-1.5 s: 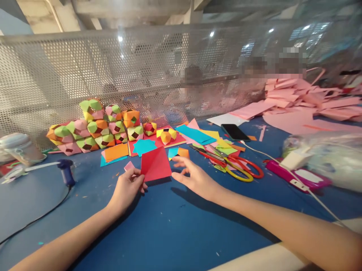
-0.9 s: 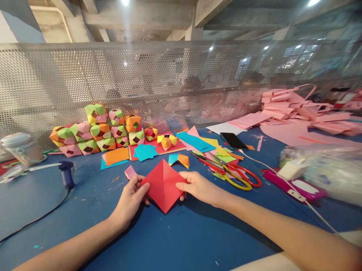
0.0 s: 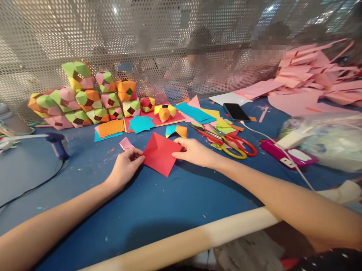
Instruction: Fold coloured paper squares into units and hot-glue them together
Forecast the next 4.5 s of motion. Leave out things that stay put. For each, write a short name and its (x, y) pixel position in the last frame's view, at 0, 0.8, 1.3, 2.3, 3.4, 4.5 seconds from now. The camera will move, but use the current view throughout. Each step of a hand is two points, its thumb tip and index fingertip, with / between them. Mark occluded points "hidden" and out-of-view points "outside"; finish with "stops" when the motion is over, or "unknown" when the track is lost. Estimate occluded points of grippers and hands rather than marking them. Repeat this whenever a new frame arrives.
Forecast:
red paper square: (161, 154) (165, 166) (159, 177) (163, 171) (158, 178) (159, 180)
left hand: (145, 157)/(144, 157) (147, 157)/(147, 145) (146, 161)/(151, 162) (148, 163)/(152, 164) (148, 166)/(151, 166) (148, 167)/(151, 167)
right hand: (172, 155)/(169, 149) (175, 155)/(166, 153) (168, 179)/(165, 181) (169, 165)/(174, 165) (170, 184)/(168, 183) (172, 187)/(170, 186)

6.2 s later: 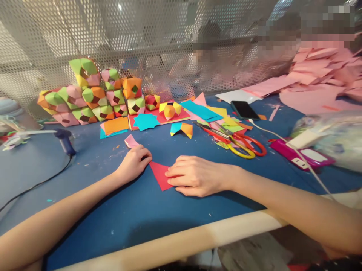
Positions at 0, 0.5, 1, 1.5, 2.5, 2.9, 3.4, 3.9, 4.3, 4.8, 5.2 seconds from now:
red paper square: (161, 176) (166, 179) (169, 175) (168, 177) (170, 175) (173, 176) (175, 175) (172, 176) (170, 164) (168, 172) (158, 160)
left hand: (151, 157)/(152, 161) (164, 176)/(162, 180) (168, 182)/(163, 179) (166, 183)/(164, 178) (166, 182)/(154, 168) (171, 184)/(165, 170) (173, 189)/(164, 172) (162, 171)/(162, 167) (157, 166)/(157, 165) (167, 167)/(167, 155) (158, 154)/(156, 154)
right hand: (178, 189)/(173, 187) (175, 185)/(181, 184) (175, 178)/(186, 179) (173, 177)/(173, 174) (197, 183)/(207, 185) (180, 173)/(170, 155) (190, 184)/(176, 159) (189, 158)/(185, 151) (178, 161)/(179, 133) (179, 159)/(171, 139) (215, 125)/(213, 127)

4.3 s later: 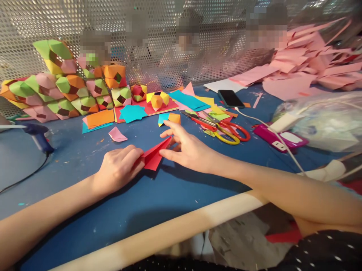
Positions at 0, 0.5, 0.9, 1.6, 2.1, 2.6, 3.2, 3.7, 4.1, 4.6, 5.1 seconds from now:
red paper square: (154, 156) (153, 164) (142, 152) (138, 154) (144, 159) (150, 177) (152, 183) (154, 186) (155, 192) (155, 197) (149, 173)
scissors with yellow and red handles: (218, 126) (218, 126) (218, 126) (223, 125) (221, 151) (192, 193) (190, 196) (190, 193) (191, 197) (189, 195) (209, 153)
left hand: (141, 159)/(141, 158) (150, 159)/(152, 147) (142, 145)/(140, 146) (141, 146)/(135, 148) (141, 149)/(136, 140) (144, 163)/(137, 137) (149, 169)/(142, 147) (150, 171)/(145, 149) (152, 177)/(148, 154) (155, 180)/(150, 156) (146, 162)/(139, 139)
right hand: (162, 152)/(163, 123) (164, 150)/(155, 130) (200, 113)/(199, 116) (225, 127)/(234, 119) (230, 160)/(206, 145) (197, 217)/(175, 179) (205, 228)/(176, 182) (197, 211)/(179, 185) (202, 225)/(176, 185) (192, 221)/(177, 183) (203, 168)/(201, 145)

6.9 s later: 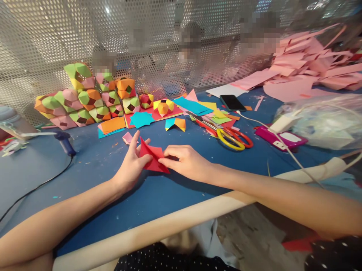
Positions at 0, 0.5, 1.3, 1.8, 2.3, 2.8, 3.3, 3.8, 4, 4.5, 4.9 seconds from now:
red paper square: (153, 159) (159, 154) (164, 163) (163, 159) (163, 160) (162, 160) (162, 160) (162, 160) (161, 160) (161, 161) (167, 160)
left hand: (154, 156)/(139, 131) (155, 157)/(145, 134) (146, 161)/(154, 154) (147, 156)/(152, 156) (147, 157)/(151, 157) (146, 158)/(147, 159) (146, 158)/(147, 159) (145, 158)/(147, 159) (145, 158)/(147, 158) (144, 158)/(147, 159) (163, 166)/(169, 162)
right hand: (162, 159)/(168, 164) (165, 149)/(165, 144) (170, 152)/(170, 155) (168, 150)/(167, 154) (172, 158)/(169, 161) (174, 160)/(170, 164) (174, 161)/(170, 164) (174, 167)/(172, 167) (170, 167)/(171, 166) stops

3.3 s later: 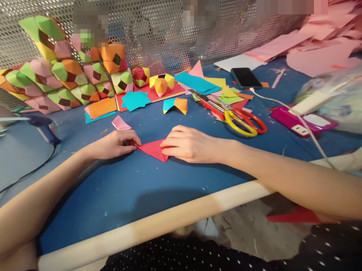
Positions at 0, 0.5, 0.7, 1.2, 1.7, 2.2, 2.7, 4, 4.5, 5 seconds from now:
left hand: (137, 148)/(138, 149) (136, 148)/(139, 148) (135, 148)/(139, 148) (135, 148)/(139, 148) (155, 158)/(163, 153) (167, 172)/(161, 161) (167, 173)/(159, 161) (163, 169)/(160, 155) (166, 170)/(155, 158) (161, 166)/(144, 155)
right hand: (170, 151)/(165, 154) (169, 158)/(167, 157) (165, 157)/(165, 156) (164, 159)/(167, 155) (163, 158)/(168, 155) (162, 159)/(165, 157) (163, 159)/(163, 158) (164, 157)/(166, 155) (165, 157)/(168, 156) (169, 153)/(173, 144)

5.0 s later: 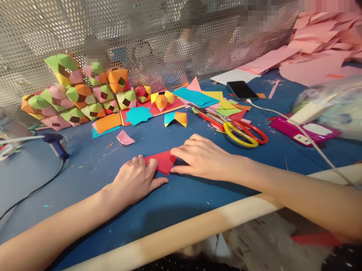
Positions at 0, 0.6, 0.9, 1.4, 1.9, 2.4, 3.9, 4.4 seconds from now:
red paper square: (163, 161) (168, 166) (167, 168) (168, 161) (164, 154) (166, 144) (151, 141) (151, 142)
left hand: (165, 179)/(148, 168) (163, 174)/(167, 171) (161, 172)/(163, 170) (158, 163)/(155, 158) (157, 155)/(155, 147) (160, 151)/(159, 150) (153, 146)/(150, 145) (150, 145)/(148, 143)
right hand: (173, 166)/(176, 157) (169, 161)/(165, 162) (170, 164)/(163, 162) (187, 143)/(184, 147) (171, 143)/(167, 134) (170, 141)/(177, 144) (163, 154)/(172, 160) (166, 150)/(167, 154)

